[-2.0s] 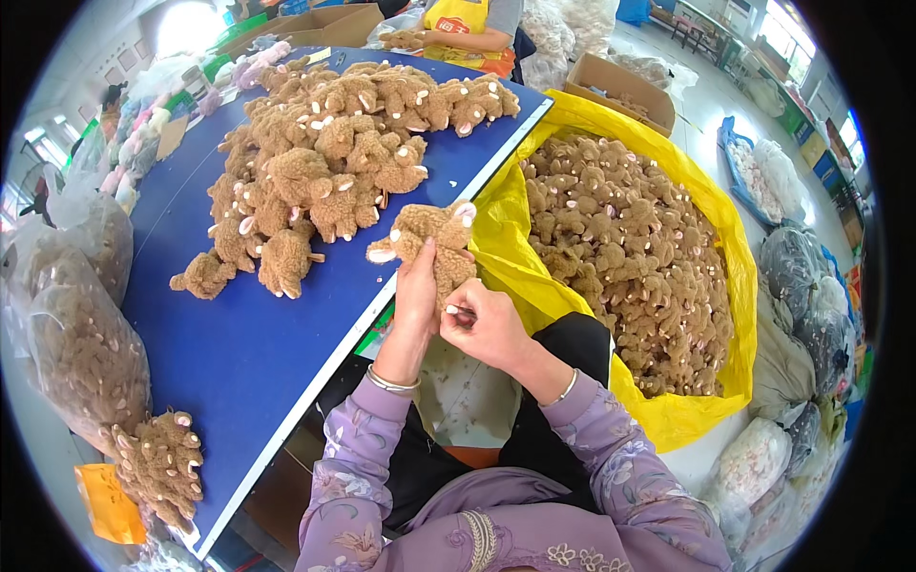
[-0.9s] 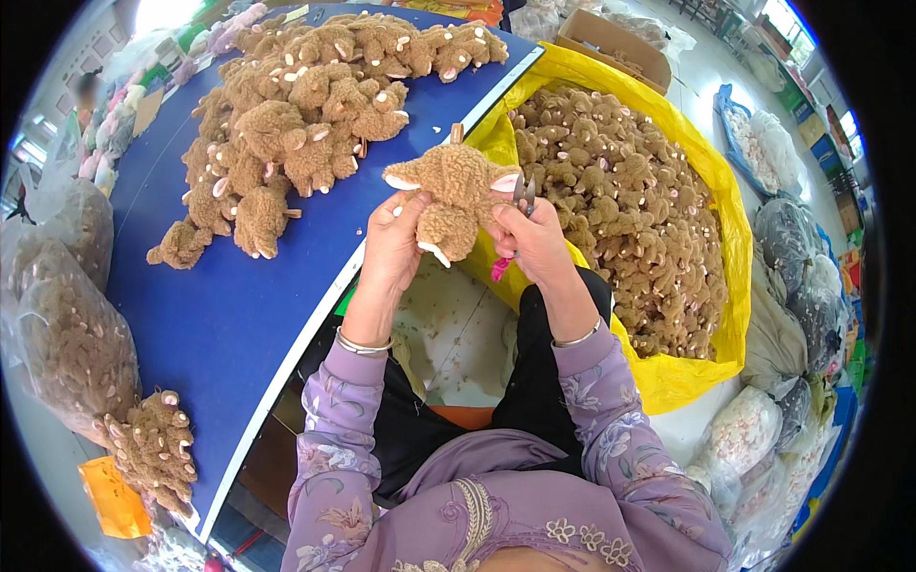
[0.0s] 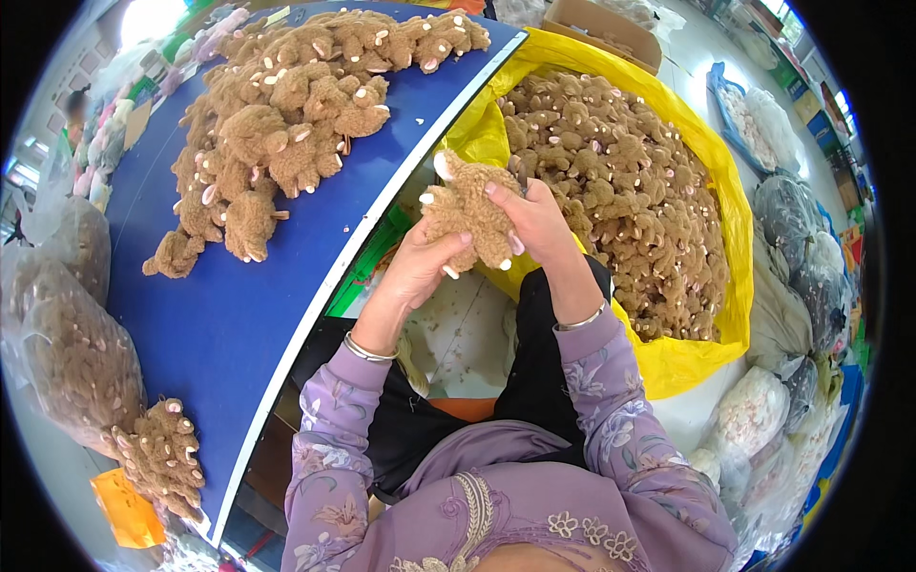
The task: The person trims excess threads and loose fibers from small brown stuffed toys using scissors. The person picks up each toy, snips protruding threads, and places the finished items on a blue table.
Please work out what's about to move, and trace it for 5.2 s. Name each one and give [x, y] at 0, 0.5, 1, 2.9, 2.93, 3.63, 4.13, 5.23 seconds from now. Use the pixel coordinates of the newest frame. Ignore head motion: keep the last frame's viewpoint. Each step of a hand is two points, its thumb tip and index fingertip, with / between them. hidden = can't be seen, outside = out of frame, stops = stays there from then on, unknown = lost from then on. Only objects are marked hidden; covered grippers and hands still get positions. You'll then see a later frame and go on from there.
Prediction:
small thread snips with pink cord: [518, 177] [515, 180] [514, 182] [503, 192] [505, 192] [488, 212] [475, 239] [472, 243]
small brown plush toy: [249, 225] [249, 225] [249, 225] [440, 226] [440, 225] [413, 221] [423, 232] [409, 215]
left hand: [468, 234]/[470, 204] [450, 252]/[469, 222] [456, 257]/[467, 215] [400, 205]/[430, 198] [402, 204]/[429, 196] [409, 209]/[409, 191] [417, 217]/[417, 205] [396, 205]/[402, 198]
right hand: [490, 191]/[481, 198] [484, 191]/[473, 190] [482, 194]/[473, 195] [469, 206]/[468, 199] [470, 205]/[469, 200] [455, 222]/[460, 212] [449, 240]/[451, 232] [442, 250]/[449, 239]

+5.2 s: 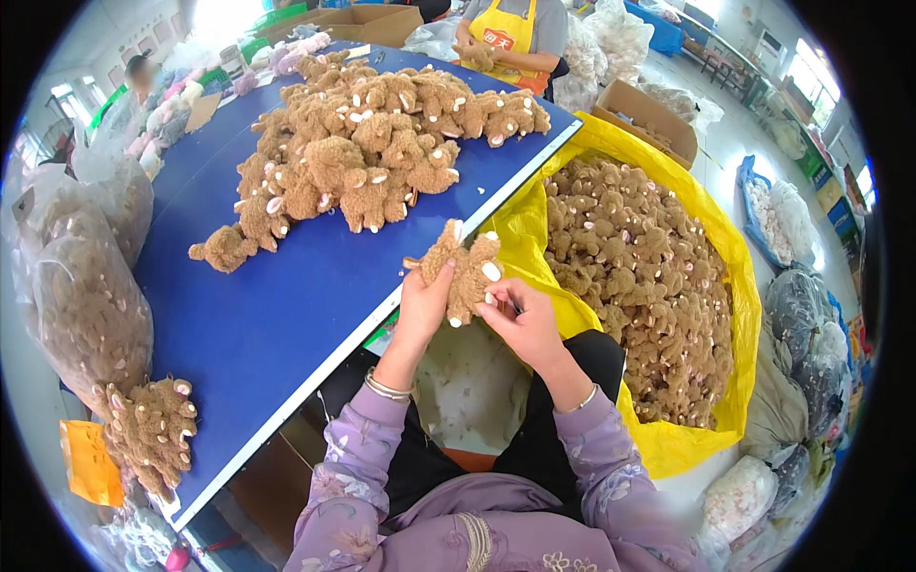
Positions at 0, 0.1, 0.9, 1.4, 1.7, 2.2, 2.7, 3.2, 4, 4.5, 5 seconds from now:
small thread snips with pink cord: [511, 306] [503, 317] [537, 307] [551, 288] [530, 286] [553, 267] [548, 281] [527, 290] [558, 261] [603, 273] [528, 259]
small brown plush toy: [461, 272] [461, 276] [459, 274] [442, 279] [479, 325] [490, 298] [494, 302] [501, 337] [516, 315] hidden hidden
small brown plush toy: [223, 249] [223, 249] [223, 249] [223, 249] [223, 249] [223, 249] [223, 249] [223, 249] [223, 249] [223, 249] [292, 244]
small brown plush toy: [262, 220] [262, 220] [262, 220] [262, 220] [262, 220] [262, 220] [262, 220] [262, 220] [262, 220] [262, 220] [307, 206]
left hand: [450, 260]/[454, 255] [452, 261]/[456, 256] [443, 246]/[453, 248] [431, 247]/[444, 246] [474, 273]/[478, 272] [477, 276]/[487, 269] [458, 267]/[482, 274] [497, 306]/[508, 304] [511, 346]/[523, 327] [263, 205]/[272, 201] [287, 204]/[282, 200]
right hand: [484, 308]/[491, 299] [478, 319]/[484, 309] [502, 312]/[515, 298] [517, 294]/[527, 301] [507, 289]/[509, 289] [528, 264]/[524, 269] [540, 257]/[522, 269] [507, 294]/[511, 295] [548, 253]/[547, 259] [613, 243]/[599, 250] [511, 256]/[505, 270]

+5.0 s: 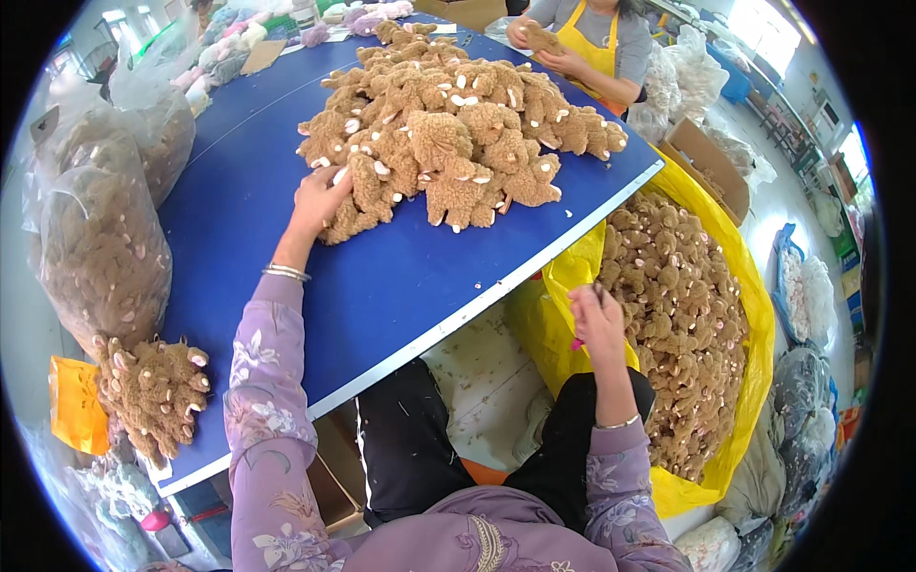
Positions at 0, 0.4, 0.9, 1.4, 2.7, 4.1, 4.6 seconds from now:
small thread snips with pink cord: [598, 296] [535, 308] [559, 313] [621, 266] [611, 294] [613, 281] [629, 276]
small brown plush toy: [343, 219] [405, 258] [435, 283] [540, 276] [547, 288] [550, 262] [566, 277]
small brown plush toy: [371, 183] [413, 201] [415, 236] stops
left hand: [349, 176]/[342, 170] [399, 216]/[376, 205] [430, 310]/[434, 269] [538, 272]/[547, 249] [556, 279]/[562, 263] [552, 259]/[553, 251] [551, 262]/[551, 231]
right hand: [583, 289]/[572, 300] [522, 303]/[516, 312] [548, 309]/[538, 320] [608, 263]/[586, 269] [612, 264]/[596, 260] [592, 271]/[586, 283] [607, 260]/[599, 262]

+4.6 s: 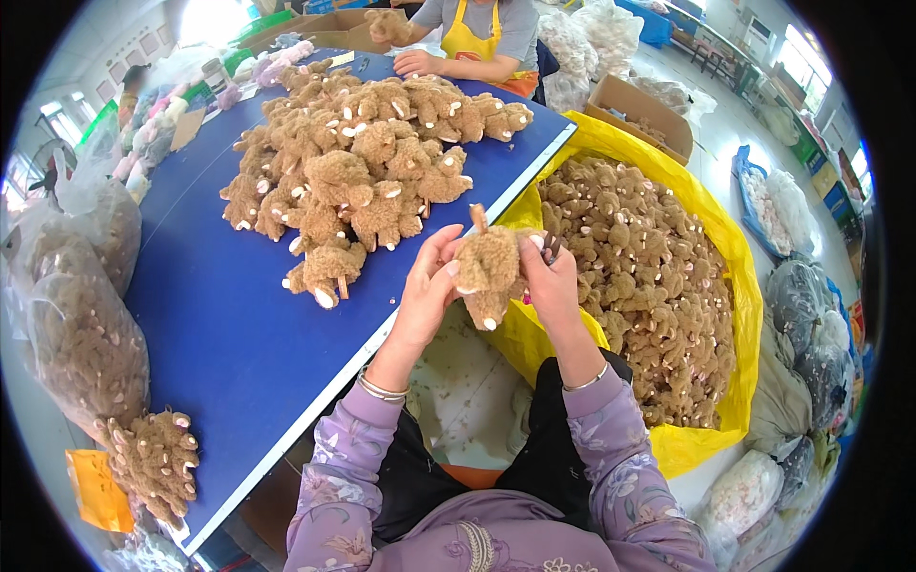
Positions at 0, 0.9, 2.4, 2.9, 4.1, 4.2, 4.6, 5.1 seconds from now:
small thread snips with pink cord: [550, 250] [548, 241] [539, 240] [507, 267] [556, 254] [556, 257] [574, 235] [579, 230]
small brown plush toy: [490, 269] [472, 266] [486, 260] [442, 229] [472, 252] [490, 272] [523, 284] [515, 278]
left hand: [457, 261]/[456, 229] [413, 236]/[454, 234] [488, 295]/[493, 277] [448, 247]/[454, 238] [465, 269]/[471, 268] [479, 285]/[484, 284] [496, 328]/[493, 341] [489, 324]/[493, 318]
right hand: [521, 241]/[515, 246] [533, 229]/[518, 243] [509, 244]/[505, 248] [475, 267]/[483, 263] [555, 218]/[531, 231] [546, 227]/[525, 237] [546, 233]/[544, 242] [551, 229]/[546, 233]

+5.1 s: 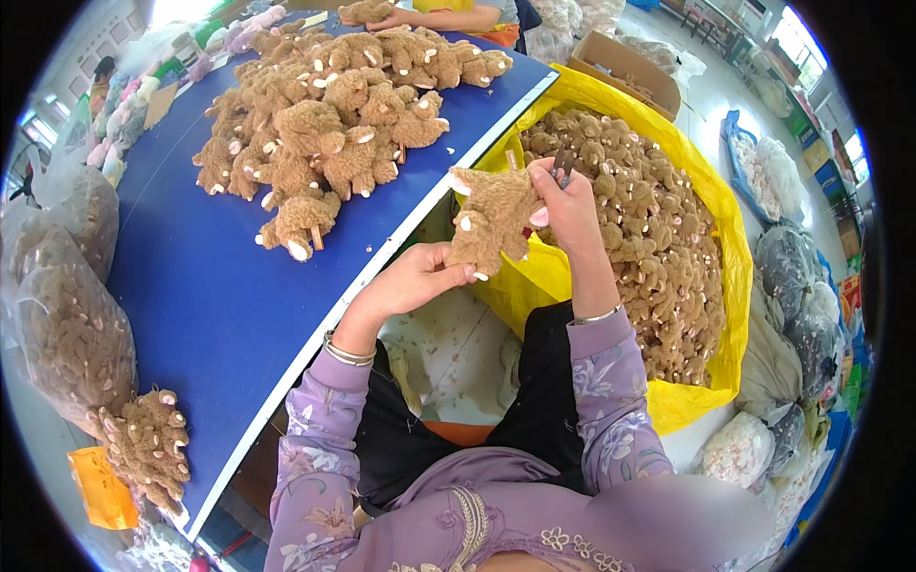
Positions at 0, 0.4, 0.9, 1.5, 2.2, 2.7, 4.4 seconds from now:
small thread snips with pink cord: [563, 172] [531, 174] [527, 190] [528, 175] [505, 187] [497, 194] [550, 170]
small brown plush toy: [495, 214] [473, 226] [401, 183] [120, 357] [144, 305] stops
small brown plush toy: [299, 223] [299, 223] [299, 223] [299, 223] [323, 209] [382, 184] [486, 210]
left hand: [471, 270]/[475, 264] [448, 223]/[460, 231] [360, 208]/[372, 199] [317, 188]/[308, 174] [311, 217]/[291, 199] [371, 200]/[354, 171] [414, 205]/[417, 225]
right hand: [533, 171]/[528, 175] [505, 179]/[500, 187] [514, 172]/[501, 174] [504, 170]/[497, 178] [482, 197]/[481, 203] [476, 200]/[467, 203] [513, 169]/[501, 172]

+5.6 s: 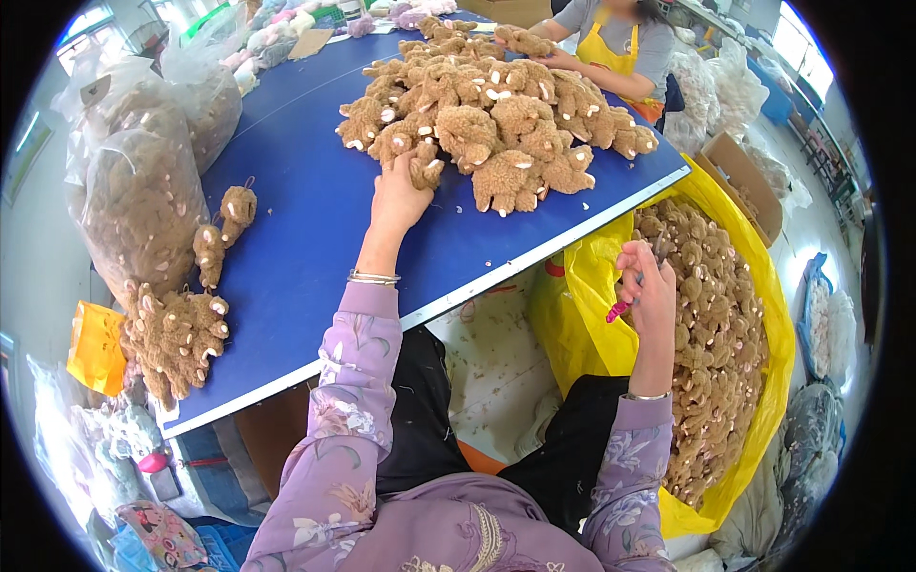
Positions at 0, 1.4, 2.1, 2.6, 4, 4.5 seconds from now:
small thread snips with pink cord: [644, 272] [642, 270] [646, 260] [636, 258] [600, 284] [617, 267]
small brown plush toy: [406, 152] [596, 286] [587, 314] [570, 275] [542, 233] [537, 220]
left hand: [425, 181]/[410, 154] [574, 290]/[574, 264] [581, 355]/[584, 360] [573, 313]/[575, 313] [521, 230]/[536, 232] [519, 222]/[526, 207]
right hand: [643, 247]/[627, 250] [627, 254]/[609, 264] [627, 246]/[623, 268] [607, 257]/[603, 266] [577, 278]/[586, 265] [591, 259]/[586, 268]

